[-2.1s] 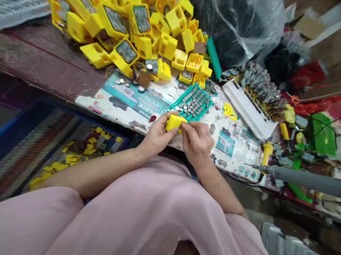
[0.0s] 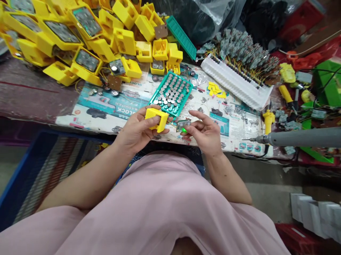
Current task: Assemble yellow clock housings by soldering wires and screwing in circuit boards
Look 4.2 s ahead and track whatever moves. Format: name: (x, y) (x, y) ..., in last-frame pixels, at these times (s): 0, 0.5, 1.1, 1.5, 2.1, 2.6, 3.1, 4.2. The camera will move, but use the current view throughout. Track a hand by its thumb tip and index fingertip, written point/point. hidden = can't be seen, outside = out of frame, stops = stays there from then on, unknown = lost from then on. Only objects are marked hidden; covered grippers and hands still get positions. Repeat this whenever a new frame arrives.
small yellow plastic housing: (157, 119) (155, 118) (164, 121) (167, 122) (162, 116) (178, 122) (177, 120) (190, 150)
left hand: (166, 119)/(159, 109) (165, 116)/(158, 108) (170, 121)/(167, 111) (166, 123)/(169, 111) (163, 116)/(164, 102) (180, 120)/(177, 107) (182, 121)/(175, 108) (203, 151)/(201, 146)
right hand: (184, 125)/(187, 112) (182, 128)/(179, 116) (213, 94)/(212, 95) (216, 90)/(214, 93) (205, 122)/(199, 123) (188, 132)/(183, 131) (180, 129)/(182, 126) unknown

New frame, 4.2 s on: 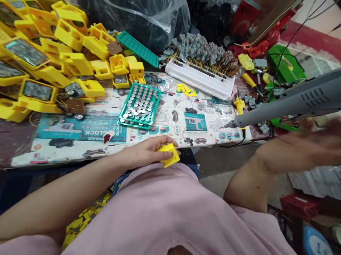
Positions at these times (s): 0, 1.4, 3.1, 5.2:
small yellow plastic housing: (169, 154) (168, 133) (172, 134) (174, 132)
grey electric screwdriver: (296, 103) (292, 85) (255, 114) hidden
left hand: (177, 153)/(178, 148) (186, 105)/(187, 107) (181, 136)/(176, 135) (170, 136)/(176, 122)

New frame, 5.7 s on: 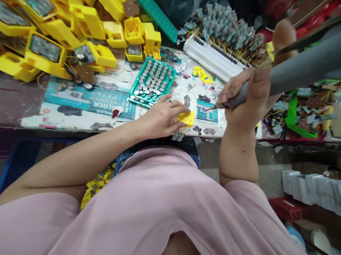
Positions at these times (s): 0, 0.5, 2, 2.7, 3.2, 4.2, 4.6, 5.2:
small yellow plastic housing: (186, 118) (184, 117) (180, 123) stops
small wired circuit board: (178, 137) (170, 124) (197, 125) (196, 117) (193, 125) (194, 126) (191, 125) (187, 120)
grey electric screwdriver: (293, 73) (286, 111) stops
left hand: (184, 124)/(189, 114) (190, 100)/(188, 118) (177, 127)/(190, 111) (182, 134)/(185, 104) (179, 130)/(183, 111) (175, 131)/(184, 122) (173, 133)/(183, 127) (178, 135)/(181, 129)
right hand: (277, 60)/(238, 95) (215, 140)/(220, 116) (193, 128)/(197, 117) (198, 122)/(196, 111) (194, 133)/(192, 120) (196, 132)/(193, 121) (194, 119)/(193, 121) (193, 122)/(185, 113)

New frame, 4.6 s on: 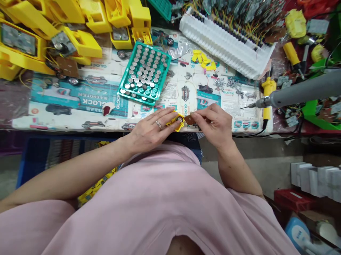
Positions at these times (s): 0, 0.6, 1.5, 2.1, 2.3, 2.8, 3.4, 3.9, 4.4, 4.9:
small yellow plastic housing: (177, 123) (177, 121) (176, 114) (177, 116) (176, 115) (175, 116) (173, 116) (171, 116) (173, 117) (174, 117)
small wired circuit board: (190, 120) (184, 115) (182, 122) (177, 114) (176, 113) (179, 113) (175, 115) stops
left hand: (170, 129)/(181, 123) (176, 132)/(178, 125) (171, 126)/(181, 120) (172, 127)/(179, 122) (173, 126)/(177, 123) (172, 126)/(180, 123) (172, 125)/(177, 121) (173, 128)/(177, 121) (169, 128)/(176, 123) (170, 124)/(171, 120)
right hand: (193, 114)/(191, 115) (191, 117)/(181, 108) (187, 126)/(178, 119) (176, 113)/(172, 108) (177, 113)/(172, 110) (176, 111)/(175, 105) (176, 113)/(169, 108) (182, 119)/(178, 115) stops

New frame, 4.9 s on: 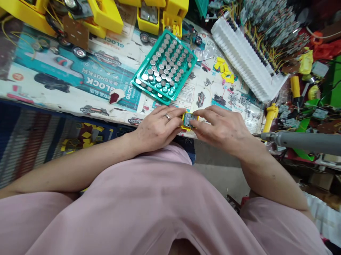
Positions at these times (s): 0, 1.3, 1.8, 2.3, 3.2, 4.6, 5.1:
left hand: (181, 128)/(182, 124) (182, 128)/(189, 118) (180, 127)/(189, 121) (181, 127)/(188, 122) (184, 128)/(187, 124) (181, 127)/(194, 118) (180, 126)/(202, 114)
right hand: (194, 125)/(192, 121) (196, 127)/(191, 123) (196, 128)/(193, 125) (196, 131)/(192, 126) (196, 130)/(192, 128) (199, 128)/(194, 122) (195, 128)/(192, 124)

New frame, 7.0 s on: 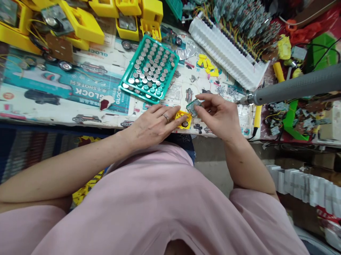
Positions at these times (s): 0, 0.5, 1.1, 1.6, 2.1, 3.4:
small wired circuit board: (193, 108) (190, 121) (182, 121) (182, 120) (182, 119) (179, 121)
left hand: (173, 125)/(186, 116) (173, 126)/(181, 122) (172, 124)/(188, 107) (174, 125)/(189, 107) (170, 128)/(183, 126) (173, 125)/(178, 121)
right hand: (194, 107)/(193, 99) (190, 122)/(190, 114) (185, 119)/(179, 115) (186, 116)/(181, 115) (185, 115)/(182, 113) (182, 117)/(179, 116)

